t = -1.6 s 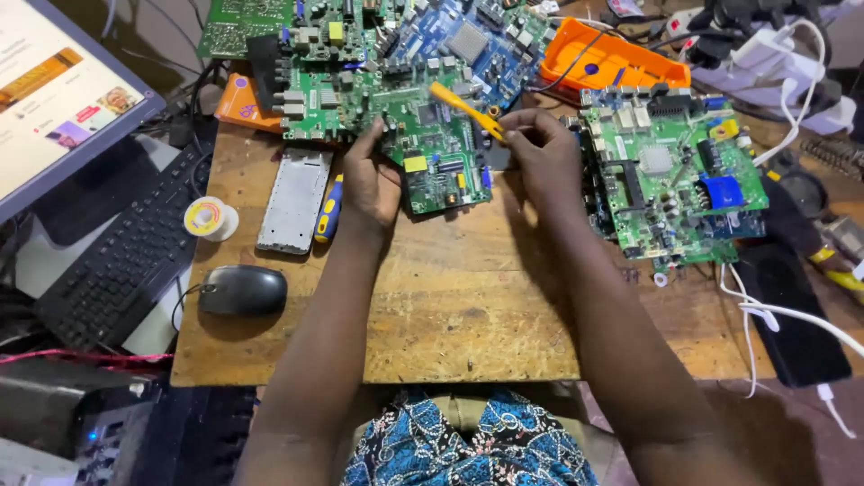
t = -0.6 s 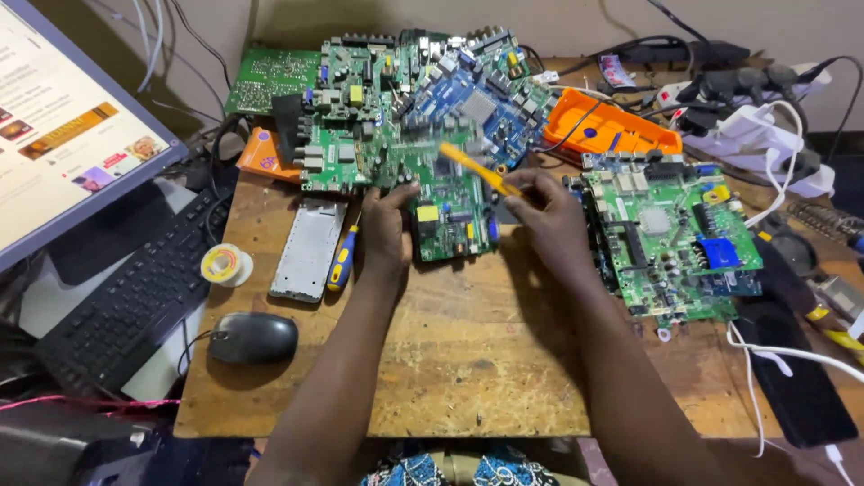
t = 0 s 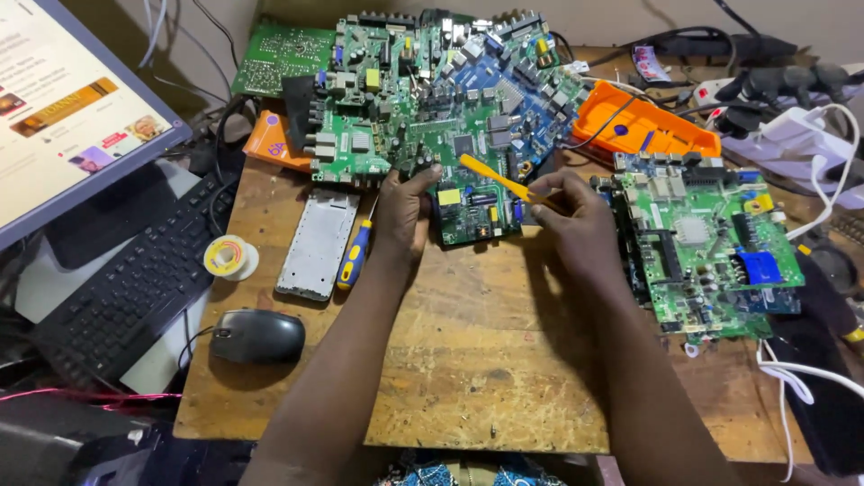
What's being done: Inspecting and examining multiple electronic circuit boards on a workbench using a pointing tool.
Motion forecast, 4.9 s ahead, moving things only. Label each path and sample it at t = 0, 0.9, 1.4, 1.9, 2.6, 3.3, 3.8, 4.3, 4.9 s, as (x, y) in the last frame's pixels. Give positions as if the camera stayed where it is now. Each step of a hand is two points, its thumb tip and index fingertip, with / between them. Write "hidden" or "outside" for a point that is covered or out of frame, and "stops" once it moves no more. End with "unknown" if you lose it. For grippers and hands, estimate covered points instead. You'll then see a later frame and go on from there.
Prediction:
yellow-orange cleaning brush: (499, 178) (508, 171) (504, 173) (511, 179) (499, 183) (499, 184) (506, 174) (495, 192) (507, 196)
left hand: (448, 167)/(426, 163) (454, 170)/(427, 167) (455, 170)/(430, 164) (452, 172)/(430, 160) (450, 171)/(428, 161) (452, 171)/(431, 161) (450, 171)/(426, 167) (445, 182)/(419, 173) (443, 186)/(415, 179)
right hand: (535, 212)/(530, 188) (539, 204)/(536, 186) (534, 206)/(528, 183) (548, 212)/(538, 189) (533, 212)/(520, 185) (532, 209)/(518, 184) (536, 206)/(525, 178) (527, 223)/(514, 197) (542, 222)/(525, 197)

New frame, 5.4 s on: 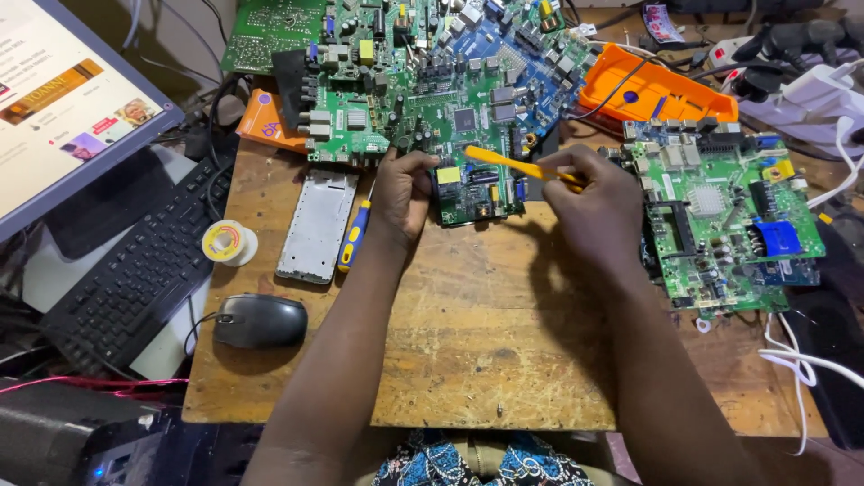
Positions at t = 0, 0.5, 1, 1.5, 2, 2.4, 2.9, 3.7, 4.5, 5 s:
yellow-orange cleaning brush: (518, 166) (505, 176) (516, 140) (476, 159) (506, 148) (500, 162) (506, 157) (547, 127) (534, 132) (542, 123)
green circuit board with yellow transformer: (463, 140) (463, 141) (473, 138) (492, 134) (452, 122) (458, 125) (457, 126) (461, 130) stops
left hand: (442, 159)/(413, 155) (444, 160)/(412, 154) (464, 158)/(442, 136) (485, 168)/(471, 154) (435, 134)/(416, 126) (440, 139)/(418, 138) (439, 141)/(417, 141) (445, 140)/(421, 140) (452, 140)/(430, 141) (450, 146)/(431, 140)
right hand: (554, 192)/(536, 167) (540, 196)/(527, 171) (511, 186)/(495, 176) (481, 204)/(465, 196) (536, 173)/(520, 159) (531, 183)/(516, 168) (535, 178)/(521, 163) (564, 155)/(559, 132) (557, 160)/(548, 144) (567, 155)/(557, 136)

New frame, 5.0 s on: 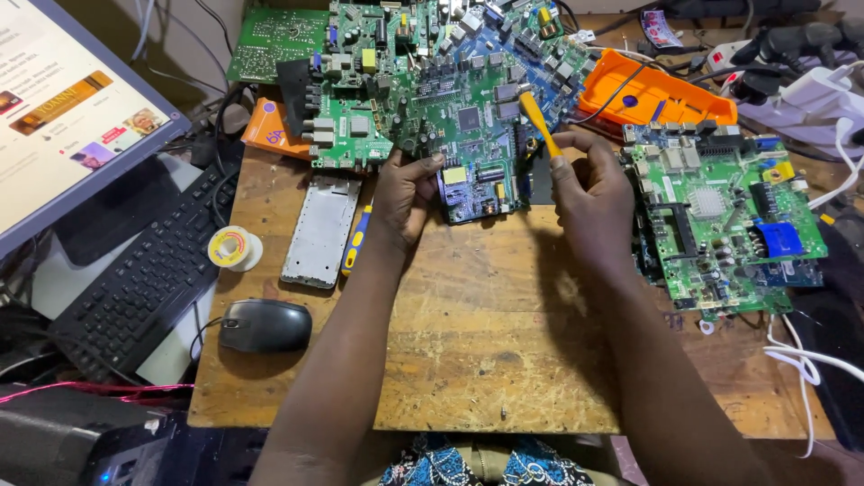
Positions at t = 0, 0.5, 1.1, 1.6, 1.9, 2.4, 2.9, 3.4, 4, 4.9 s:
yellow-orange cleaning brush: (541, 128) (518, 155) (520, 153) (506, 158) (524, 148) (504, 145) (491, 148) (516, 129) (564, 114) (620, 76)
green circuit board with yellow transformer: (467, 138) (467, 138) (468, 138) (468, 138) (469, 139) (494, 148) (500, 146) (504, 144) (503, 146) (500, 153)
left hand: (452, 151)/(432, 146) (453, 150)/(432, 141) (453, 154)/(434, 143) (451, 155)/(433, 151) (458, 153)/(437, 144) (481, 168)/(466, 154) (474, 168)/(459, 153) (479, 174)/(468, 153) (470, 183)/(469, 161) (472, 169)/(461, 147)
right hand: (566, 160)/(557, 141) (529, 182)/(524, 154) (531, 173)/(528, 155) (525, 190)/(517, 162) (541, 175)/(538, 154) (538, 173)/(526, 157) (524, 174)/(514, 159) (550, 161)/(538, 151) (597, 144)/(589, 134) (613, 151)/(590, 121)

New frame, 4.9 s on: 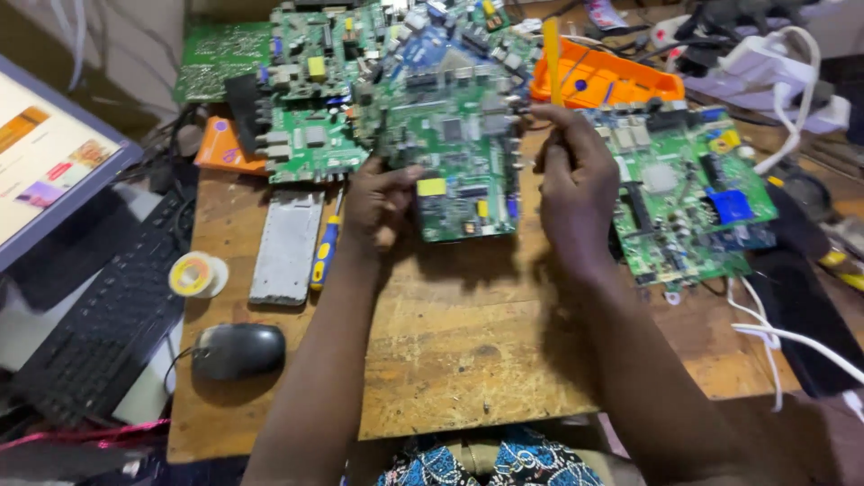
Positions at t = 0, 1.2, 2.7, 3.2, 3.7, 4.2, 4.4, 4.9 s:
yellow-orange cleaning brush: (553, 65) (809, 94) hidden (483, 78) (414, 134) (387, 173) (458, 82) (509, 86)
green circuit board with yellow transformer: (451, 151) (687, 162) stops
blue circuit board with black backing sheet: (443, 54) (421, 112) (426, 81) (368, 123) (358, 147) (386, 135) (411, 140) (438, 134)
left hand: (429, 169)/(416, 147) (412, 181)/(418, 187) (378, 127)/(377, 117) (414, 163)/(432, 175) (404, 203)/(444, 198) (428, 222)/(440, 193) (438, 221)/(438, 185) (375, 124)/(379, 144)
right hand: (557, 139)/(530, 111) (758, 181)/(749, 147) (503, 118)/(510, 98) (486, 135)/(480, 80) (442, 159)/(437, 136) (414, 194)/(405, 166) (479, 122)/(480, 98) (511, 108)/(513, 89)

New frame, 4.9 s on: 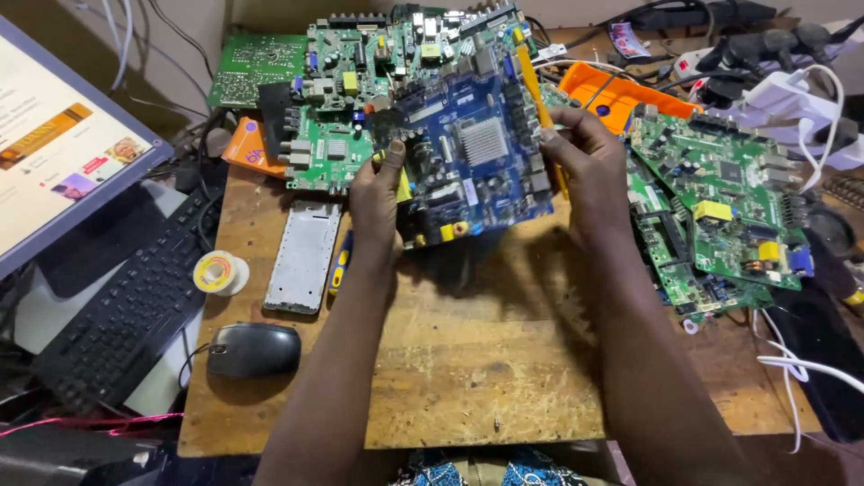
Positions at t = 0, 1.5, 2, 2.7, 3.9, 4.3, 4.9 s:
yellow-orange cleaning brush: (540, 108) (470, 128) (477, 162) (443, 144) (461, 155) (468, 152) (427, 171)
blue circuit board with black backing sheet: (468, 151) (463, 181) (464, 182) (469, 179) (469, 181) (468, 179) (475, 175)
left hand: (406, 137)/(407, 157) (415, 165)/(410, 181) (415, 167)/(415, 181) (418, 167)/(417, 181) (419, 169)/(417, 185) (423, 169)/(422, 183) (430, 179)/(420, 189)
right hand: (541, 129)/(543, 112) (492, 151)/(483, 133) (492, 177)/(484, 161) (466, 168)/(451, 145) (499, 182)/(472, 164) (479, 173)/(465, 148) (453, 197)/(435, 175)

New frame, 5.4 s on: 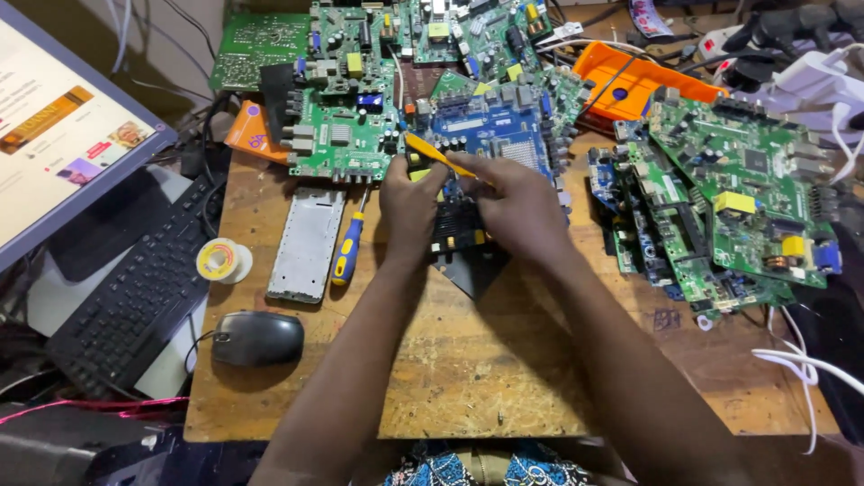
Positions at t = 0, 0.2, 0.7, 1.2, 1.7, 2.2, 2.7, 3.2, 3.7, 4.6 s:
yellow-orange cleaning brush: (441, 158) (466, 162) (468, 173) (488, 175) (506, 167) (515, 170) (515, 172) (526, 148) (522, 169) (510, 153)
left hand: (460, 166)/(444, 167) (452, 175)/(440, 167) (435, 173)/(429, 169) (429, 171)/(429, 168) stops
right hand: (465, 186)/(449, 155) (485, 183)/(465, 159) (493, 188)/(484, 168) (520, 185)/(505, 176) (541, 177)/(526, 166) (554, 177)/(537, 165) (555, 180)/(538, 168) (558, 159)/(545, 144) (553, 186)/(537, 178) (511, 174)/(494, 145)

